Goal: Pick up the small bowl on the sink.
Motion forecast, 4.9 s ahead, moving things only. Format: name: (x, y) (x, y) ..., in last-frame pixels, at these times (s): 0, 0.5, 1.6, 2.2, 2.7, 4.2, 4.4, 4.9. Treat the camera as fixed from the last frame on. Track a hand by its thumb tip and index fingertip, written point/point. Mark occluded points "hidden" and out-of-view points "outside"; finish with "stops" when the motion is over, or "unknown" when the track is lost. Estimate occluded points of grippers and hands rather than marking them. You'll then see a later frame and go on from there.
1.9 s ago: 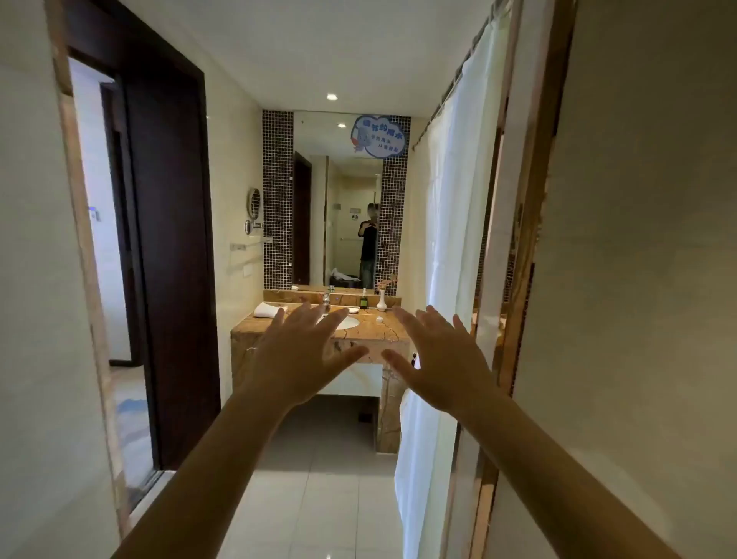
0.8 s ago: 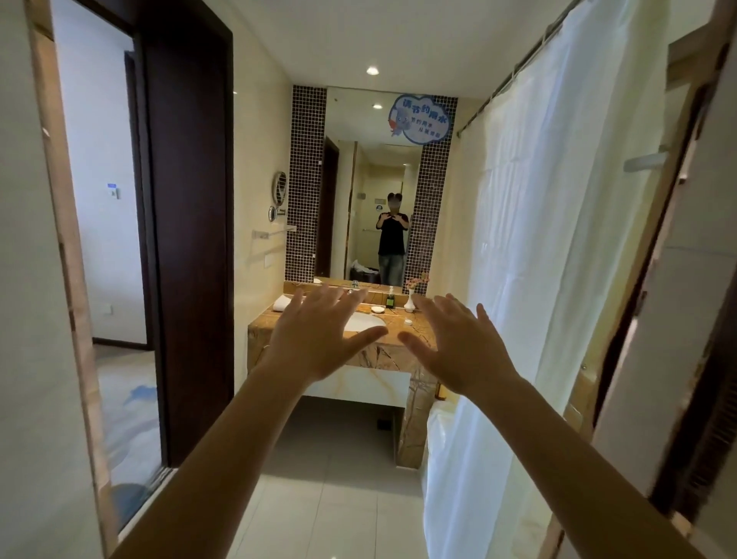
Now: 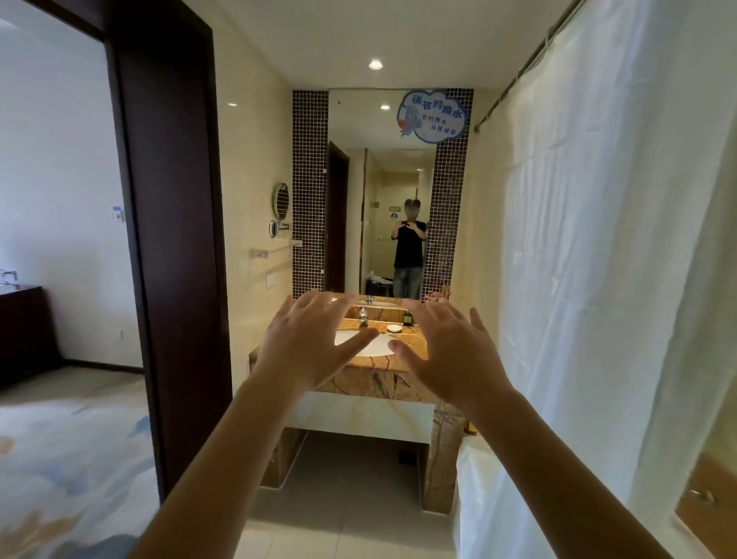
left hand: (379, 329)/(356, 293) (360, 294)/(347, 271) (360, 260)/(354, 249) (362, 253)/(357, 246) (355, 249)/(354, 242) (377, 244)/(376, 241) (381, 250)/(380, 247) (386, 289)/(384, 289)
right hand: (389, 338)/(403, 298) (369, 299)/(384, 272) (366, 261)/(378, 248) (364, 255)/(374, 246) (359, 250)/(368, 242) (381, 245)/(388, 240) (385, 250)/(391, 246) (390, 287)/(396, 286)

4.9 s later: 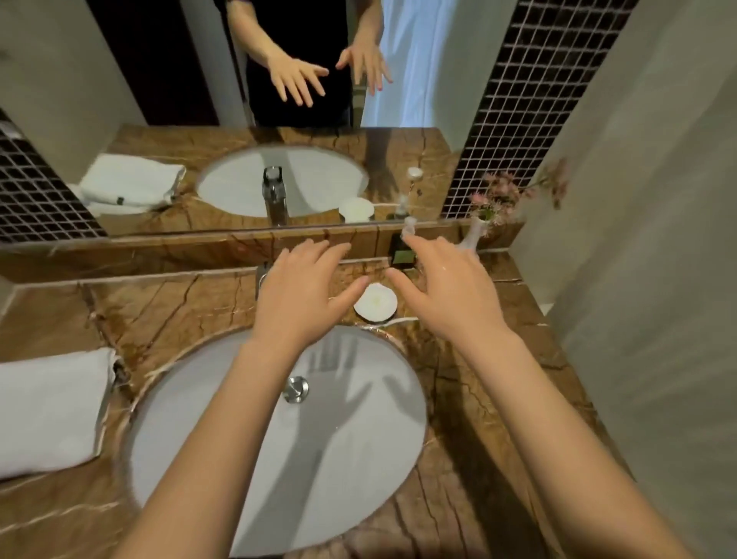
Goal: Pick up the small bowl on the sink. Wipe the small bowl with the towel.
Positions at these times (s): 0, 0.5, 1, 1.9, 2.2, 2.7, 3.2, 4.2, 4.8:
small white bowl: (375, 302) (375, 302) (375, 302) (346, 324) (297, 361) (269, 369) (218, 376) (122, 383) (128, 366)
white folded towel: (52, 413) (52, 413) (52, 413) (52, 413) (52, 413) (52, 413) (52, 413) (14, 411) (30, 414)
left hand: (366, 277)/(345, 247) (369, 321)/(356, 300) (369, 320)/(353, 304) (319, 351)/(302, 337) (258, 385)/(241, 371) (221, 404)/(208, 395) (167, 403)/(157, 391) (74, 374)/(72, 369) (102, 388)/(115, 379)
right hand: (389, 265)/(406, 235) (377, 314)/(388, 295) (388, 306)/(396, 287) (366, 329)/(362, 319) (319, 362)/(315, 348) (294, 370)/(289, 361) (244, 378)/(239, 368) (146, 380)/(127, 373) (150, 366)/(133, 360)

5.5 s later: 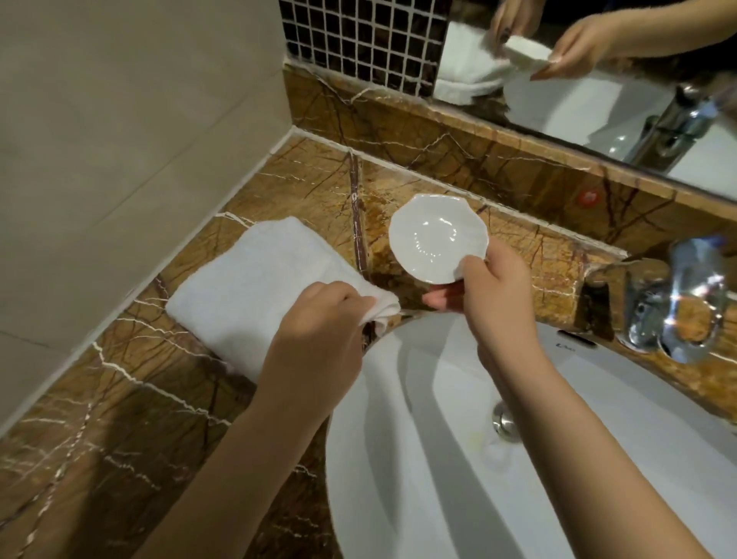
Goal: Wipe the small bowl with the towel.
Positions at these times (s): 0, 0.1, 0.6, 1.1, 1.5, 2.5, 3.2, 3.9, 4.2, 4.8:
small white bowl: (439, 239) (428, 231) (326, 258) (296, 252) (318, 267) (296, 219) (348, 241) (333, 276) (323, 279) (337, 284)
white folded towel: (267, 294) (267, 296) (286, 315) (340, 299) (322, 318) (333, 322) (341, 324) (344, 320) (327, 332) (350, 341)
left hand: (354, 321)/(361, 314) (352, 324)/(364, 309) (301, 261)/(312, 267) (268, 255)/(281, 243) (299, 263)/(314, 273) (265, 225)/(274, 218) (315, 263)/(321, 236) (324, 257)/(325, 260) (307, 256)/(319, 253) (310, 263)/(333, 273)
right hand: (470, 268)/(448, 236) (465, 263)/(440, 229) (403, 253)/(391, 251) (411, 274)/(415, 268) (342, 256)/(319, 219) (383, 290)/(359, 220) (397, 269)/(379, 249) (376, 216)/(383, 202) (362, 259)/(348, 233) (378, 256)/(358, 232)

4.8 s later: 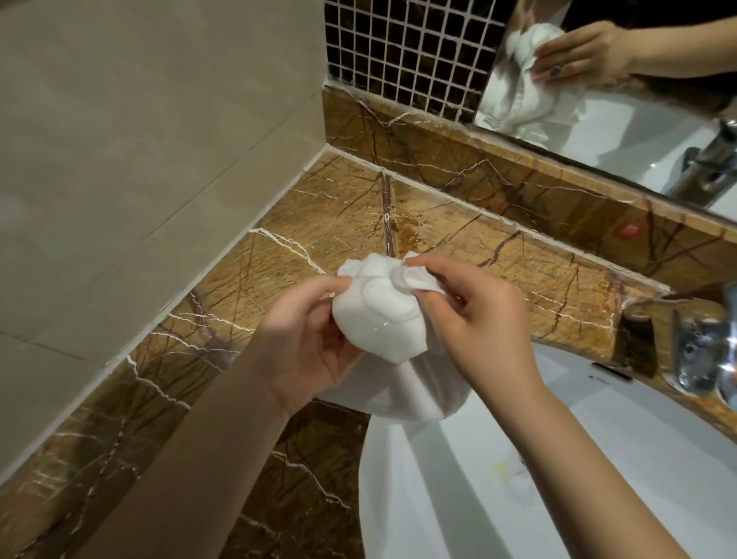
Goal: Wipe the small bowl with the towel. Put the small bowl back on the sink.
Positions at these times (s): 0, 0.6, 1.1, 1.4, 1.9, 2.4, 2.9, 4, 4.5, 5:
small white bowl: (382, 312) (374, 280) (376, 290) (384, 293) (367, 276) (336, 249) (305, 240) (607, 291) outside outside
white folded towel: (403, 378) (396, 363) (398, 366) (397, 370) (393, 326) (380, 352) (348, 324) (317, 284) stops
left hand: (355, 290)/(379, 302) (336, 259)/(374, 258) (347, 264)/(382, 277) (363, 271)/(386, 271) (356, 266)/(387, 285) (328, 242)/(354, 256) (291, 250)/(273, 307) (598, 296)/(590, 185) outside outside
right hand: (424, 285)/(405, 261) (429, 289)/(414, 263) (428, 288)/(412, 262) (435, 292)/(416, 269) (394, 322)/(384, 284) (400, 352)/(426, 265) (331, 277)/(366, 230) (674, 330)/(634, 309) outside outside

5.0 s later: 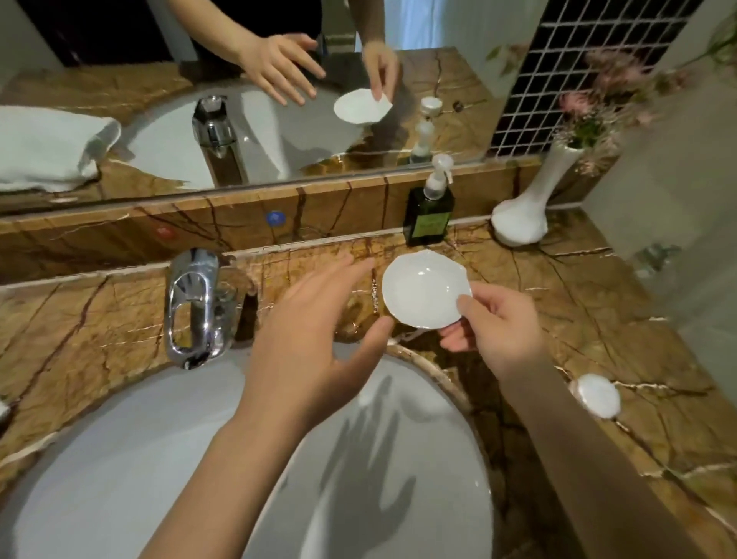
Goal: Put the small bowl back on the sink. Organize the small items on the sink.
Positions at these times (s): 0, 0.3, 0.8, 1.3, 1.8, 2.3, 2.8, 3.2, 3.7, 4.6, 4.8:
small white bowl: (426, 289) (398, 289) (381, 291) stops
small round wrapped soap: (598, 394) (598, 394) (598, 394) (598, 394) (598, 394) (598, 394) (598, 394) (598, 394) (594, 397) (507, 354) (488, 343)
left hand: (389, 315)/(380, 251) (379, 315)/(372, 269) (363, 323)/(355, 284) (336, 339)/(333, 298) (348, 336)/(341, 286) (354, 262)/(347, 191) (542, 332)/(510, 258) (690, 402)/(653, 329) (615, 431)/(612, 377) (518, 378)/(523, 331) (499, 364)/(501, 319)
right hand: (465, 295)/(452, 277) (430, 295)/(411, 292) (410, 297)/(392, 292) (408, 301)/(413, 275) (397, 297)/(415, 261) (418, 297)/(469, 194) (590, 353)/(634, 264) (731, 422)/outside (671, 438)/(702, 384) (570, 396)/(577, 365) (575, 400)/(581, 372)

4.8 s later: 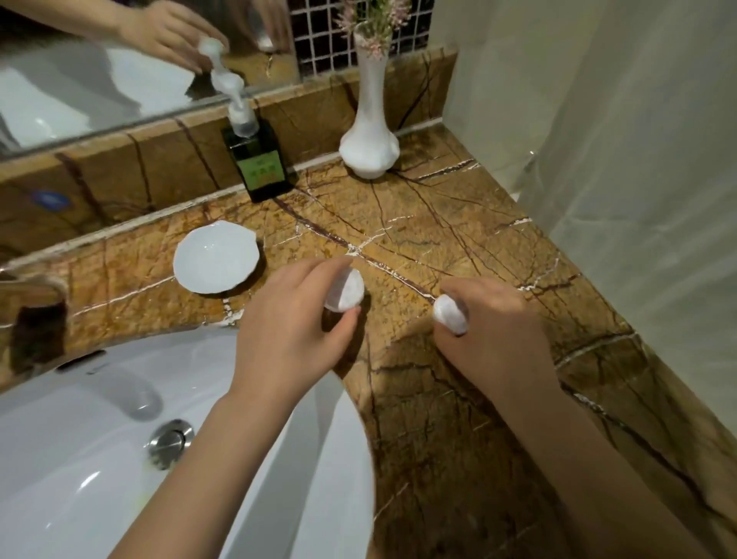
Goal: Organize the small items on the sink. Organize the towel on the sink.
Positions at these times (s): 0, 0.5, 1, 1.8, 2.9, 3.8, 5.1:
small round wrapped soap: (343, 289) (223, 255) (224, 261) hidden hidden hidden hidden
small round wrapped soap: (450, 313) (341, 269) (297, 261) (211, 252) (216, 258) (216, 258) hidden
left hand: (351, 309)/(345, 259) (229, 261)/(211, 224) (234, 273)/(210, 238) (140, 294)/(128, 250) unknown
right hand: (444, 325)/(446, 295) (333, 272)/(331, 240) (280, 269)/(280, 232) (202, 259)/(196, 218) unknown

